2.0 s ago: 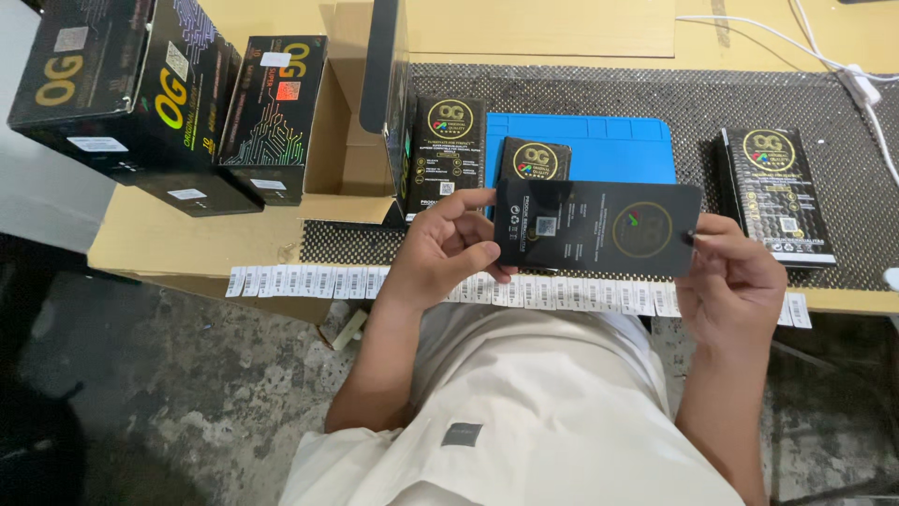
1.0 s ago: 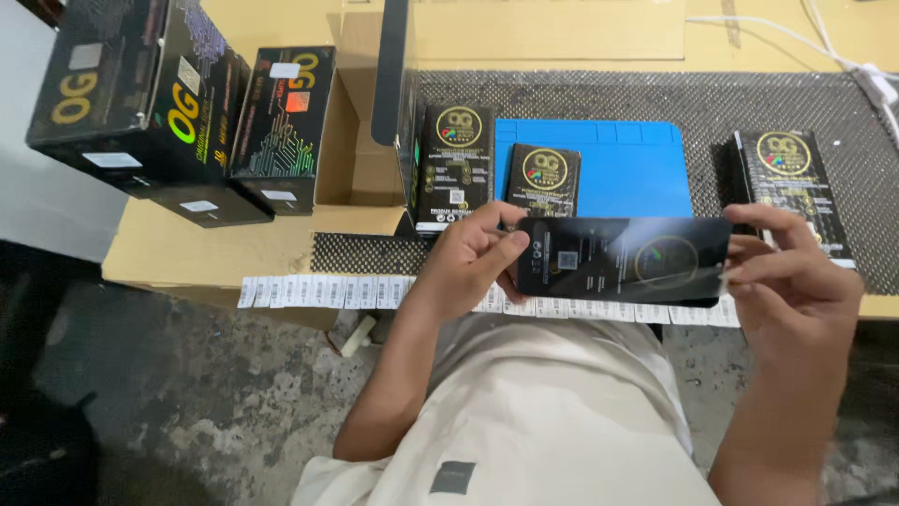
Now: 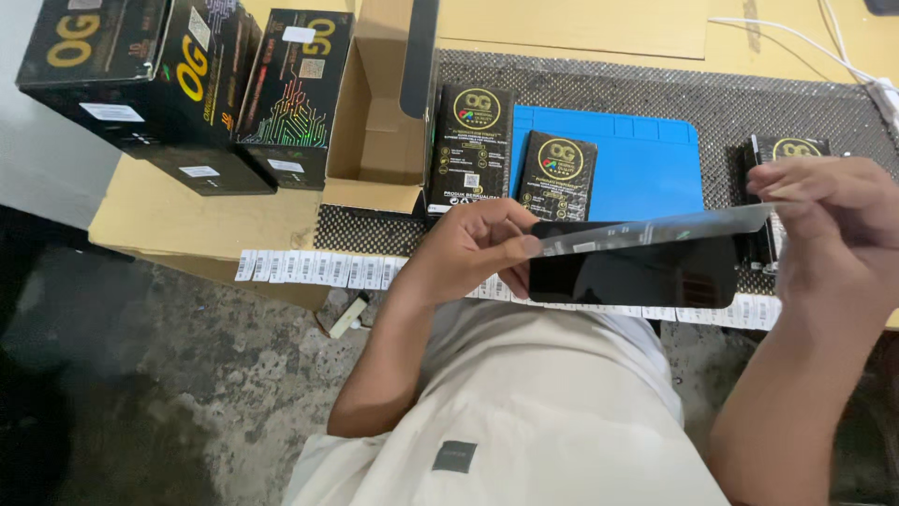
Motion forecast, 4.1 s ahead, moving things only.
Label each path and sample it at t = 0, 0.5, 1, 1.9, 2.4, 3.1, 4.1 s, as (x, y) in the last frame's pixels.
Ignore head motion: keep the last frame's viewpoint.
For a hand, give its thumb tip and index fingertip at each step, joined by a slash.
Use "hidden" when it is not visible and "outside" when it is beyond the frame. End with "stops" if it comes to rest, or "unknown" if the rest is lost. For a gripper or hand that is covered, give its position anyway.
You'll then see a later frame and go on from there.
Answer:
phone screen with black OG printed film: (632, 264) (651, 279) (642, 276) (642, 221) (609, 70) (642, 107) (633, 115)
left hand: (538, 254)/(538, 249) (555, 251)/(559, 252) (543, 241)/(544, 239) (538, 216)/(544, 201) (551, 210)/(525, 172) (581, 246)/(547, 197) (572, 235)/(541, 194)
right hand: (784, 202)/(793, 206) (791, 334)/(793, 344) (768, 341)/(773, 343) (832, 304)/(823, 316) (619, 309)/(597, 253) (767, 166)/(726, 91) (621, 255)/(602, 183)

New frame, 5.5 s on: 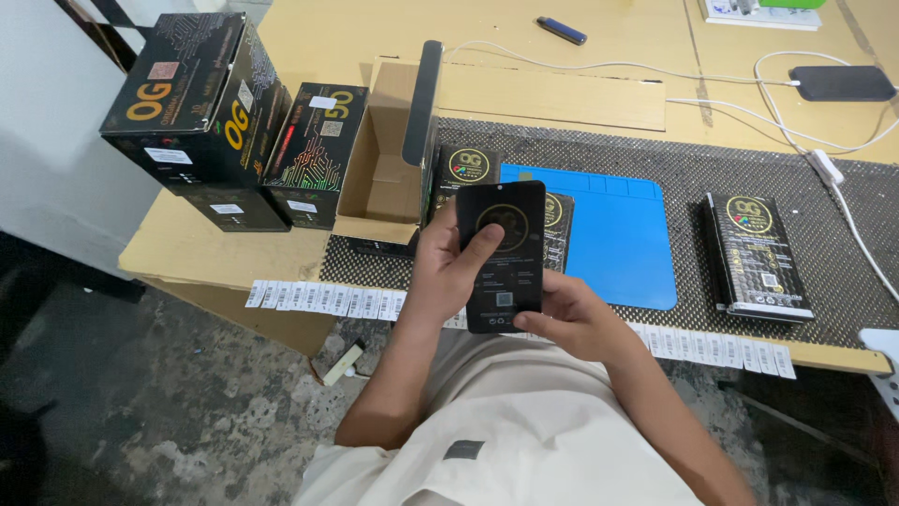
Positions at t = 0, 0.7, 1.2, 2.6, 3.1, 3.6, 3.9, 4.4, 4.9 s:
phone screen with black OG printed film: (501, 256) (574, 235) (587, 247) (523, 191) (519, 184) (524, 187) (532, 190) (513, 192) (528, 205)
left hand: (496, 235)/(499, 201) (552, 291)/(559, 266) (558, 299)/(555, 289) (529, 259)/(525, 238) (532, 252)/(484, 199) (535, 257)/(483, 202) (546, 261)/(513, 196) (491, 240)/(529, 196) (526, 309)/(547, 213)
right hand: (519, 325)/(499, 298) (586, 256)/(588, 222) (627, 244)/(604, 227) (609, 258)/(552, 261) (570, 260)/(559, 240) (613, 253)/(566, 238) (556, 268)/(552, 233) (578, 357)/(599, 289) (817, 416)/(794, 388)

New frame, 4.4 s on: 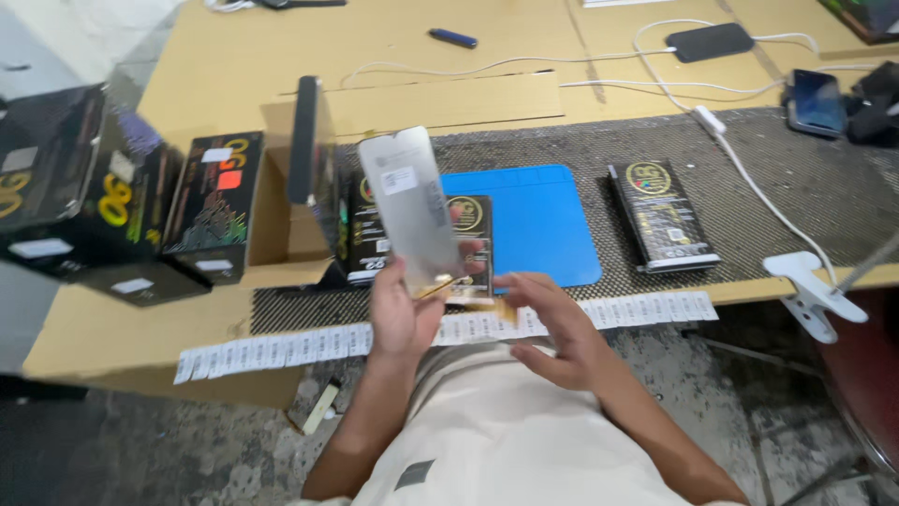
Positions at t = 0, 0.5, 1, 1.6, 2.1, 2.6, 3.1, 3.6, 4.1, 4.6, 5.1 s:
phone screen with black OG printed film: (412, 211) (426, 220) (435, 227) (466, 241) (470, 244) (438, 240) (507, 248) (579, 249) (625, 244) (689, 218) (646, 192)
black OG packaging sleeve: (471, 246) (471, 246) (471, 246) (471, 246) (471, 246) (471, 246) (471, 246) (449, 247) (482, 265) (496, 265) (502, 282)
small white barcode sticker: (705, 305) (705, 305) (588, 287) (452, 270) (460, 261) (429, 254) hidden hidden hidden hidden hidden
left hand: (401, 261)/(429, 211) (449, 320)/(447, 224) (464, 321)/(464, 237) (475, 338)/(468, 268) (489, 341)/(473, 264) (459, 335)/(460, 250) (510, 318)/(494, 243) (500, 295)/(488, 247) (493, 338)/(514, 283) (513, 310)/(485, 229) (502, 319)/(490, 250)
right hand: (512, 353)/(513, 284) (740, 346)/(718, 326) (622, 316)/(608, 300) (445, 272)/(467, 270) (481, 248)/(529, 207) (534, 310)/(551, 250) (543, 318)/(531, 265) (601, 287)/(600, 262) (640, 283)/(646, 250) (685, 277)/(713, 225) (651, 246)/(658, 213)

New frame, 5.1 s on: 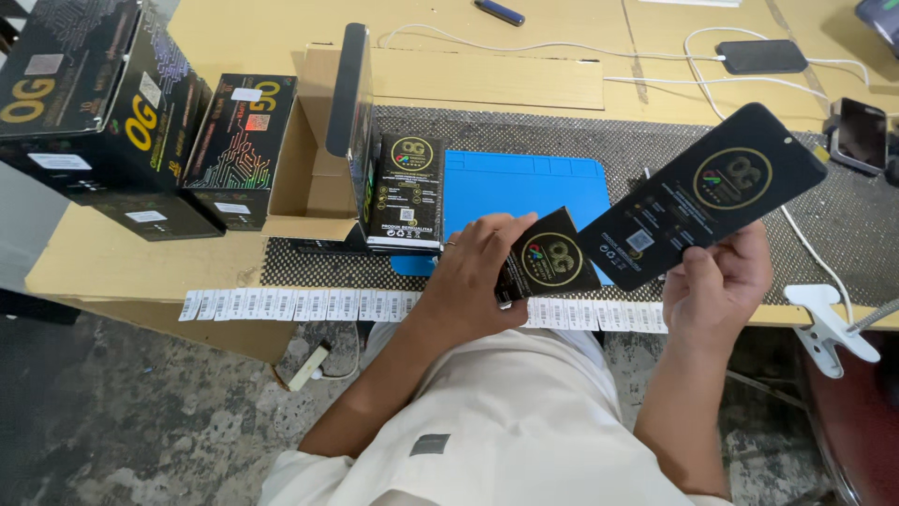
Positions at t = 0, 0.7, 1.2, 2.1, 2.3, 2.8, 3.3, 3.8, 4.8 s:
phone screen with black OG printed film: (702, 197) (610, 180) hidden hidden hidden hidden hidden hidden hidden
black OG packaging sleeve: (534, 264) (531, 251) (550, 234) (731, 213) (706, 212) stops
black OG packaging sleeve: (407, 190) (407, 190) (407, 190) (407, 190) (407, 190) (407, 190) (408, 195) (419, 201) (541, 274)
left hand: (528, 301)/(533, 229) (537, 303)/(519, 208) (557, 289)/(528, 190) (716, 334)/(698, 255) (704, 328)/(689, 268) (692, 354)/(679, 288) (411, 281)/(441, 231) (407, 268)/(433, 230) (505, 344)/(518, 294)
right hand: (696, 253)/(711, 220) (599, 240)/(613, 215) (587, 258)/(600, 211) (746, 260)/(759, 233) (712, 257)/(728, 233) (725, 248)/(776, 229) (608, 256)/(619, 229) (642, 261)/(649, 251) (621, 272)/(638, 267)

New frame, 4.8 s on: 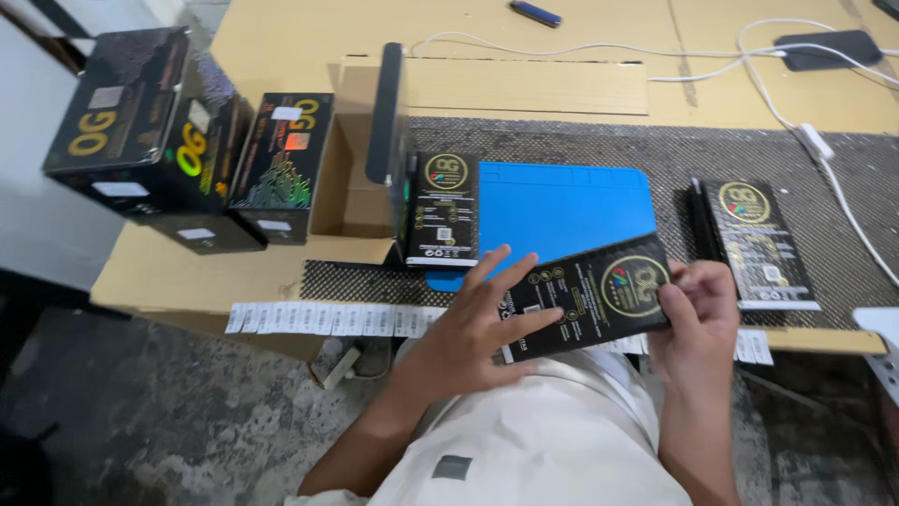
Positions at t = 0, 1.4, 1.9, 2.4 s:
black OG packaging sleeve: (583, 299) (519, 262) (561, 226) (565, 232)
phone screen with silver back and orange flex cable: hidden (696, 248) (700, 258) (634, 302)
left hand: (544, 372)/(559, 325) (510, 336)/(482, 241) (546, 317)/(561, 275) (539, 303)/(591, 295)
right hand: (669, 296)/(689, 293) (747, 276)/(747, 296) (754, 296)/(754, 298) (680, 281)/(681, 301)

